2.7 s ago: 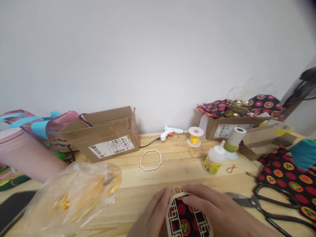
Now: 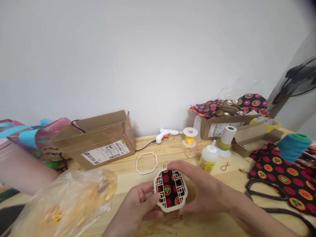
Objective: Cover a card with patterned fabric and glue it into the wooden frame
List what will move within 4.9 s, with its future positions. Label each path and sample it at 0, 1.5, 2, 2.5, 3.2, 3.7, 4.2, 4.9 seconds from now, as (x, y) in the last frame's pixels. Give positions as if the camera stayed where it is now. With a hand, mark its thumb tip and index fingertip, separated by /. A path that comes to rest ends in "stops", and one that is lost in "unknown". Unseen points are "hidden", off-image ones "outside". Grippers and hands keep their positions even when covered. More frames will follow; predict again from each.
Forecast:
wooden lattice frame with patterned fabric card: (170, 190) (172, 185) (173, 183) (177, 183) (176, 184) (173, 188) (173, 193) (168, 181)
right hand: (180, 215)/(168, 169) (179, 179)/(177, 182) (182, 182)/(178, 182) (181, 180)/(178, 181) (183, 177)/(181, 181) (177, 171)/(174, 177) (175, 174)/(172, 178) (174, 182)/(172, 183)

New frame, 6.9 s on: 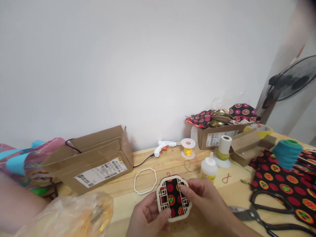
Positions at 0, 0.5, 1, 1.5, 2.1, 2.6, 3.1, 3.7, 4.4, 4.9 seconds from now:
wooden lattice frame with patterned fabric card: (174, 198) (169, 209) (173, 212) (171, 208) (176, 207) (173, 210) (176, 211) (174, 206) (177, 208) (174, 205)
left hand: (174, 208)/(171, 193) (168, 204)/(176, 201) (155, 193)/(163, 186) (152, 194)/(162, 186) (166, 197)/(171, 188) (171, 206)/(175, 204) (175, 210)/(180, 212) (167, 211)/(167, 204) (171, 211)/(176, 207) (162, 194)/(163, 188)
right hand: (181, 186)/(179, 199) (185, 196)/(173, 181) (180, 200)/(182, 204) (181, 206)/(179, 206) (185, 184)/(177, 187) (178, 202)/(173, 203) (180, 211)/(175, 213) (182, 206)/(180, 208) (182, 208)/(180, 211) (182, 223)/(175, 178)

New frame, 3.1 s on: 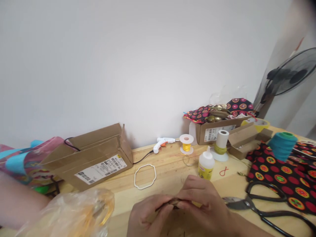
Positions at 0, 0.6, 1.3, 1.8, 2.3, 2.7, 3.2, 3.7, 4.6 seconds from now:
wooden lattice frame with patterned fabric card: (174, 203) (172, 198) (175, 200) (172, 197) (175, 203) (177, 201) (174, 196) (173, 193) (175, 197)
left hand: (173, 202)/(178, 204) (166, 203)/(166, 197) (169, 203)/(174, 199) (161, 187)/(161, 182) (167, 189)/(170, 180) (168, 192)/(168, 177) (166, 198)/(167, 190) (163, 198)/(164, 190) (166, 203)/(165, 191)
right hand: (178, 202)/(173, 204) (180, 198)/(178, 199) (180, 200)/(177, 202) (180, 213)/(173, 172) outside/(168, 174) outside/(170, 172) (183, 193)/(175, 192) (186, 199)/(177, 191) (184, 198)/(178, 198)

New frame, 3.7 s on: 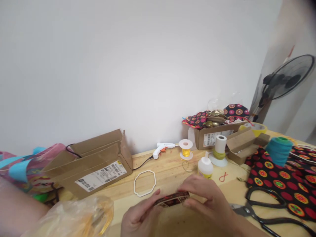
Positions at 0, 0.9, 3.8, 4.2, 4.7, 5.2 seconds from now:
wooden lattice frame with patterned fabric card: (172, 199) (174, 204) (164, 234) stops
thin wooden outline frame: (145, 183) (145, 183) (152, 218) (133, 192) (119, 215) (135, 208)
glue bottle with yellow label: (205, 168) (205, 168) (206, 171) (195, 157) (185, 202) (194, 195)
left hand: (163, 205)/(163, 196) (165, 209)/(165, 197) (129, 194)/(153, 187) (118, 180)/(137, 168) (111, 201)/(125, 188) unknown
right hand: (184, 205)/(176, 197) (182, 204)/(177, 204) (203, 179)/(202, 163) (190, 160)/(180, 160) (175, 192)/(172, 194) (187, 191)/(182, 184)

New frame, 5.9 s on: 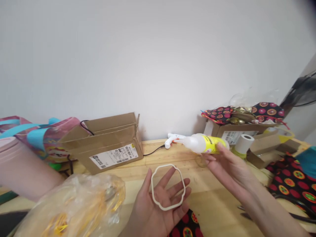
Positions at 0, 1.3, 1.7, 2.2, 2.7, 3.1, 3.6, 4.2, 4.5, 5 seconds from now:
thin wooden outline frame: (168, 187) (172, 192) (176, 199) (207, 206) (206, 205) (166, 193) (160, 185) stops
glue bottle with yellow label: (203, 144) (188, 158) (187, 159) (197, 159) (196, 160) (211, 146) (177, 127) (174, 131) (172, 135) (172, 136)
left hand: (156, 169)/(175, 168) (154, 172)/(180, 177) (162, 179)/(181, 185) unknown
right hand: (214, 144)/(213, 137) (195, 151)/(182, 151) (192, 152)/(186, 152) (204, 148)/(195, 154) (206, 149)/(196, 154) (214, 141)/(207, 131) (164, 130)/(171, 123) (161, 132)/(169, 125) (156, 140)/(166, 132) (153, 144)/(166, 135)

